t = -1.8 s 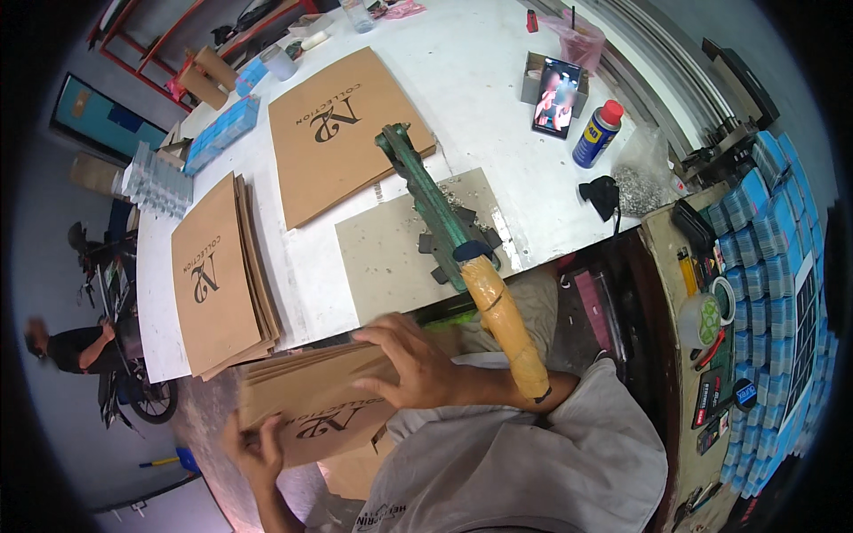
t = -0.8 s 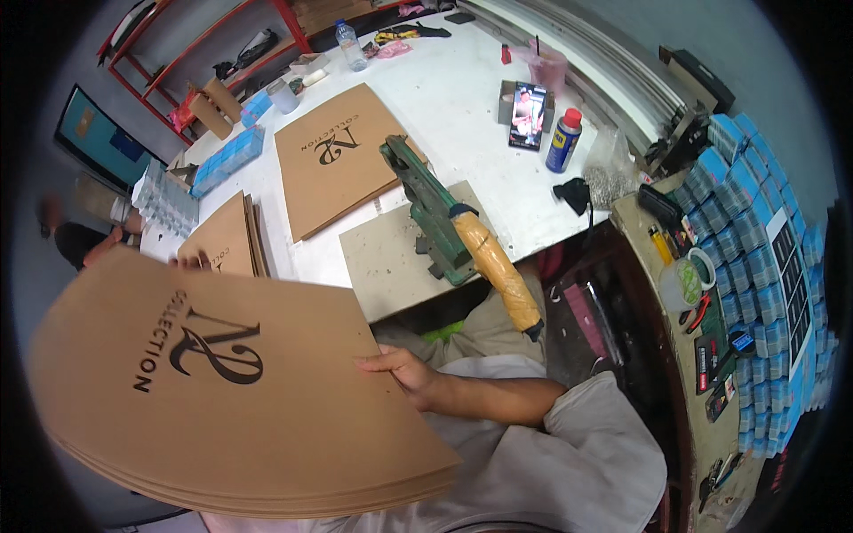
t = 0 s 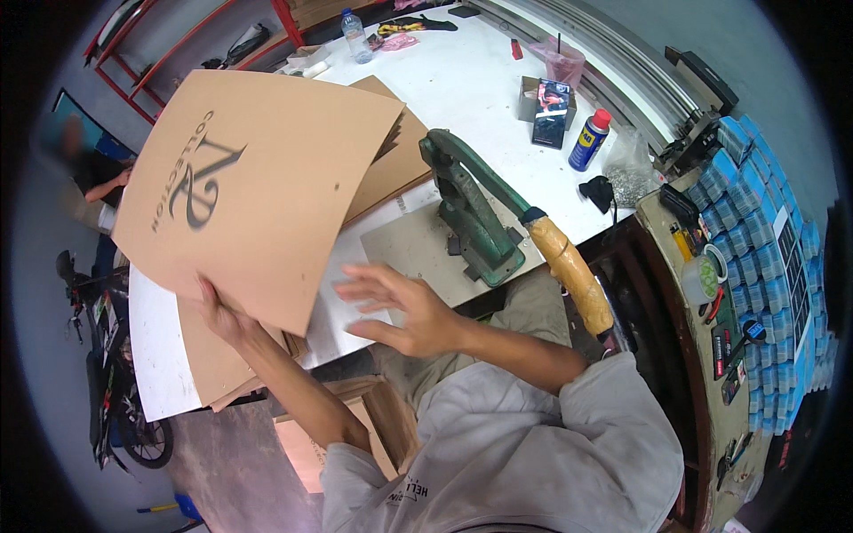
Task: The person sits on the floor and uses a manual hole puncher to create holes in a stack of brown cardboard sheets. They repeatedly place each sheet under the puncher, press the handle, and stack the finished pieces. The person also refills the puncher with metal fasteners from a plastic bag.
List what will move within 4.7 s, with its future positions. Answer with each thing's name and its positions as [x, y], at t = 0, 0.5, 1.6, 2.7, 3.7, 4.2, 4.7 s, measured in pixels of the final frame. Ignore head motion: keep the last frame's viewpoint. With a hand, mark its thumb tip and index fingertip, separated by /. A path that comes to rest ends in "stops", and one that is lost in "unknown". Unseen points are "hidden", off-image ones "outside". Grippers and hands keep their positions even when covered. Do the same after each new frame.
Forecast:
stack of brown paper bags: [253, 193] [300, 116] [374, 142] [370, 153] stops
clear plastic bag of metal eyelets: [629, 173] [629, 173] [629, 173] [641, 147] [575, 324] [570, 324] [572, 306]
left hand: [202, 282]/[193, 256] [257, 167]/[254, 154] [316, 221]/[288, 210] [351, 298]/[328, 286] [562, 332]/[571, 319] [542, 324]/[556, 312] [551, 297]/[565, 299]
right hand: [353, 328]/[347, 280] [514, 366]/[516, 352] [547, 315]/[548, 294] [667, 130]/[670, 121] [573, 317]/[589, 311] [611, 290]/[611, 293] [625, 311]/[594, 287]

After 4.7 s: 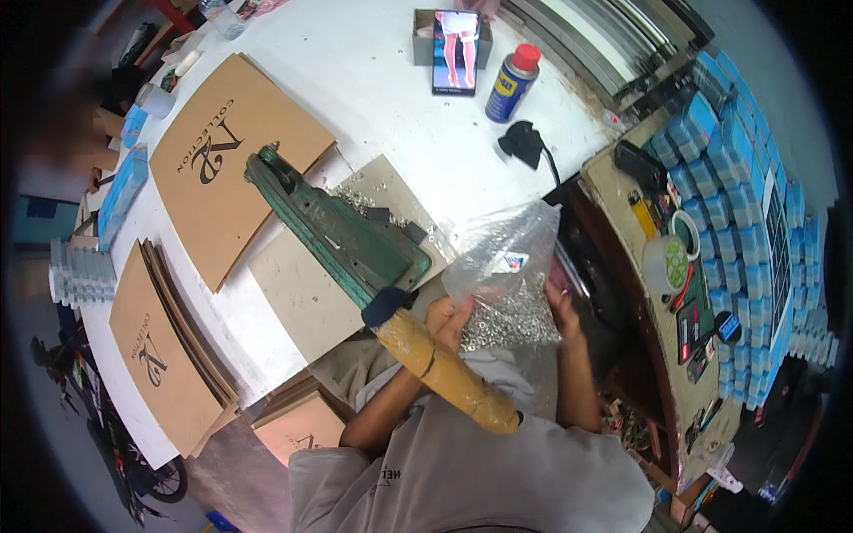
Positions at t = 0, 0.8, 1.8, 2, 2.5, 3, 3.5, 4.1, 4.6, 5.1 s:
clear plastic bag of metal eyelets: [507, 286] [485, 183] [445, 174] [446, 175] [453, 174] [455, 175] [437, 180] [428, 186] [428, 176] [423, 184]
left hand: [473, 295]/[491, 292] [483, 230]/[451, 201] [498, 293]/[471, 253] [469, 335]/[457, 305] [393, 334]/[387, 320] [352, 346]/[352, 344] [327, 365]/[309, 360] [343, 360]/[314, 356] stops
right hand: [568, 302]/[532, 261] [509, 174]/[511, 154] [478, 228]/[441, 142] [474, 237]/[445, 141] [464, 224]/[457, 139] [478, 226]/[466, 136] [471, 184]/[437, 158] [452, 207]/[436, 147] [454, 175]/[433, 156] [444, 191]/[415, 148]

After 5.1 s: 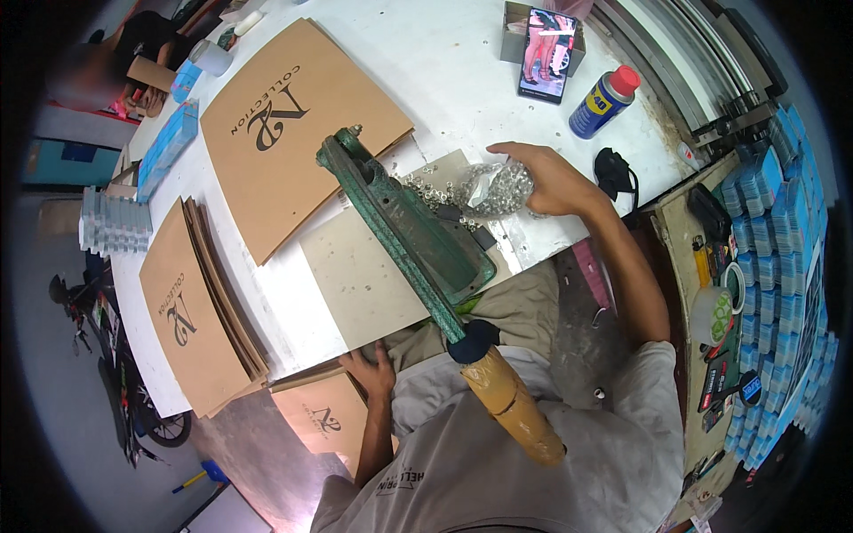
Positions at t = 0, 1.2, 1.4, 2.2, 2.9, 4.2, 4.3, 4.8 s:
clear plastic bag of metal eyelets: [496, 188] [499, 190] [493, 193] [503, 183] [522, 188] [551, 158] [560, 161] [714, 99]
right hand: [516, 198]/[493, 149] [505, 202]/[488, 164] [496, 216]/[487, 175] [507, 187]/[496, 162] [530, 188]/[502, 167] [583, 137]/[579, 127] [592, 129]/[588, 119] unknown

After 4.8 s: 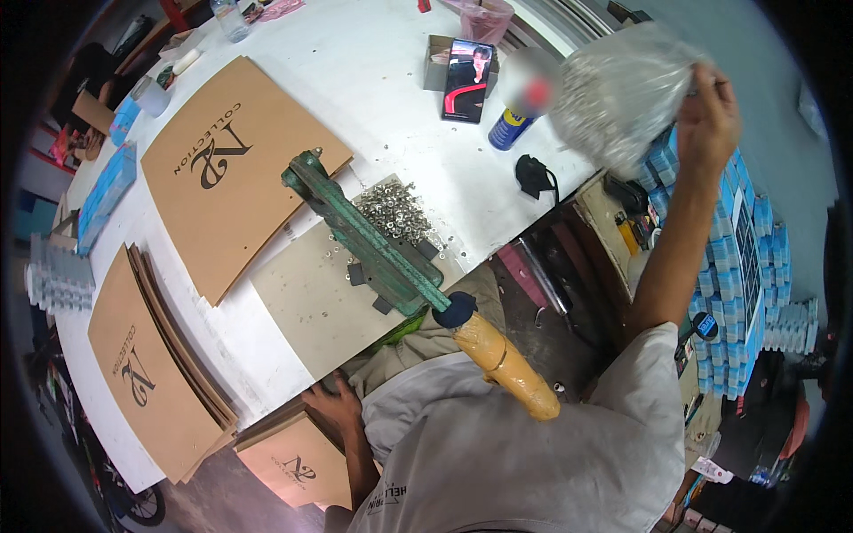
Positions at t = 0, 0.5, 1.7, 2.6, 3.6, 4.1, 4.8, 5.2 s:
brown printed paper bag: [237, 171] [237, 171] [237, 171] [231, 173] [258, 186] [268, 196] [272, 199] [269, 187]
clear plastic bag of metal eyelets: [620, 96] [617, 93] [569, 153] stops
green hand press with taped lever: [380, 251] [380, 251] [380, 251] [380, 251] [380, 251] [380, 251] [352, 243] [388, 213]
left hand: [337, 372]/[308, 370] [335, 370]/[308, 368] [340, 381]/[311, 372] [295, 218]/[281, 200] [337, 234]/[332, 205] [354, 233]/[346, 220] [354, 232]/[343, 220] [345, 233]/[343, 213]
right hand: [701, 68]/[700, 58] [649, 66]/[655, 70] [393, 213]/[389, 204] [370, 215]/[369, 206] [376, 176]/[377, 187] [392, 197]/[392, 196] [430, 395]/[381, 332] [478, 202]/[475, 191]

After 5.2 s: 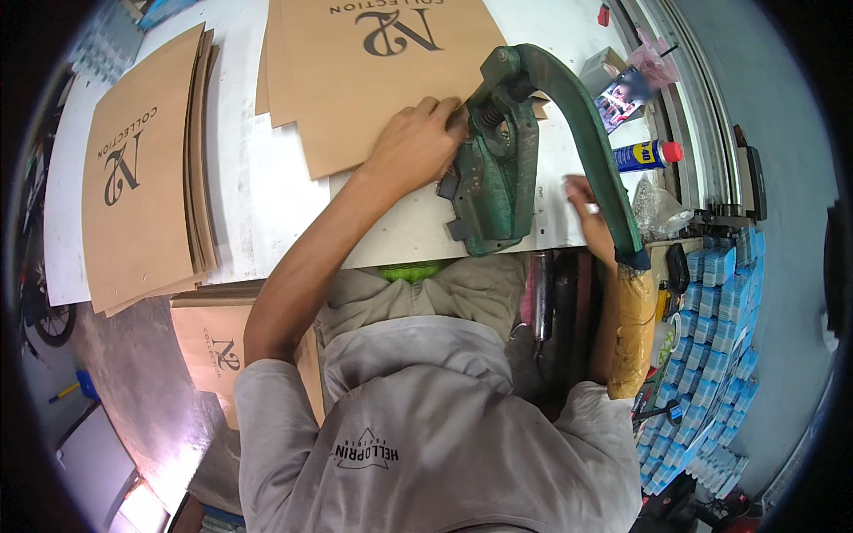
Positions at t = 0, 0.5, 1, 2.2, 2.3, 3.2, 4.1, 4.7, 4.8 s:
brown printed paper bag: [396, 60] [376, 50] [413, 44] [443, 54] [440, 41] [347, 46] [370, 66] [381, 76] [369, 80]
green hand press with taped lever: [522, 153] [522, 153] [522, 153] [522, 153] [522, 153] [522, 153] [522, 153] [522, 153] [506, 148]
left hand: [448, 145]/[457, 127] [345, 140]/[370, 108] [392, 126]/[418, 101] [450, 148]/[448, 130] [437, 124]/[437, 109] [408, 128]/[386, 123] [424, 130]/[446, 116] [455, 152]/[455, 127] [450, 153]/[448, 127]
right hand: [571, 195]/[572, 185] [536, 173]/[535, 173] [493, 132]/[490, 125] [714, 307]/[671, 199] [599, 197]/[598, 177] [495, 144]/[493, 141] [490, 109]/[481, 100] [695, 188]/[694, 128] [548, 300]/[542, 210]

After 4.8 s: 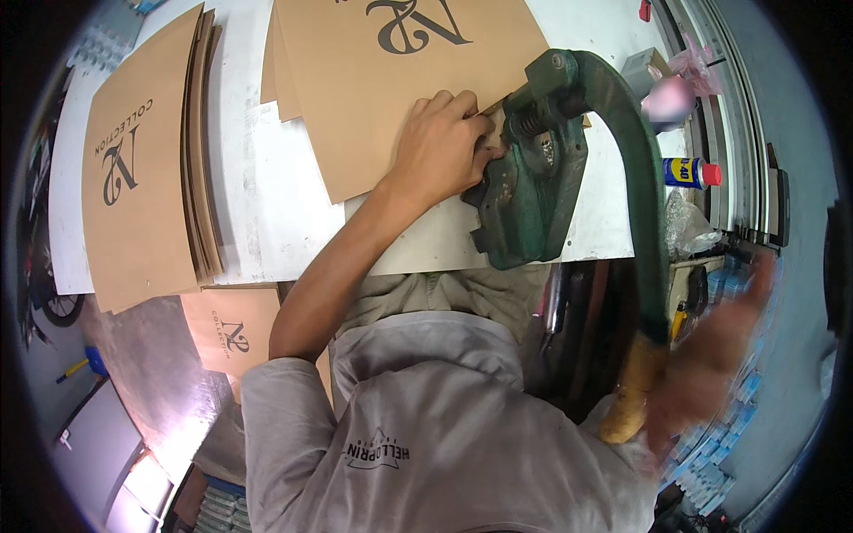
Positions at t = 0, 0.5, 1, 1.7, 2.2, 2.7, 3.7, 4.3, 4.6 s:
brown printed paper bag: [407, 61] [427, 35] [414, 29] [429, 27] [431, 25] [494, 34] [495, 53] [499, 5] outside
left hand: [491, 152]/[492, 123] [489, 127]/[497, 106] [399, 155]/[413, 122] [391, 127]/[436, 90] [413, 121]/[451, 98] [471, 116]/[490, 97] [503, 146]/[498, 131] [444, 90]/[458, 65] [163, 96]/[182, 78]
right hand: [582, 354]/[599, 265] [598, 209]/[599, 185] [564, 205]/[566, 201] [546, 154]/[554, 134] [522, 142]/[523, 129] [552, 130]/[543, 131] [618, 306]/[619, 235] [585, 197]/[588, 179] [573, 195]/[574, 189]

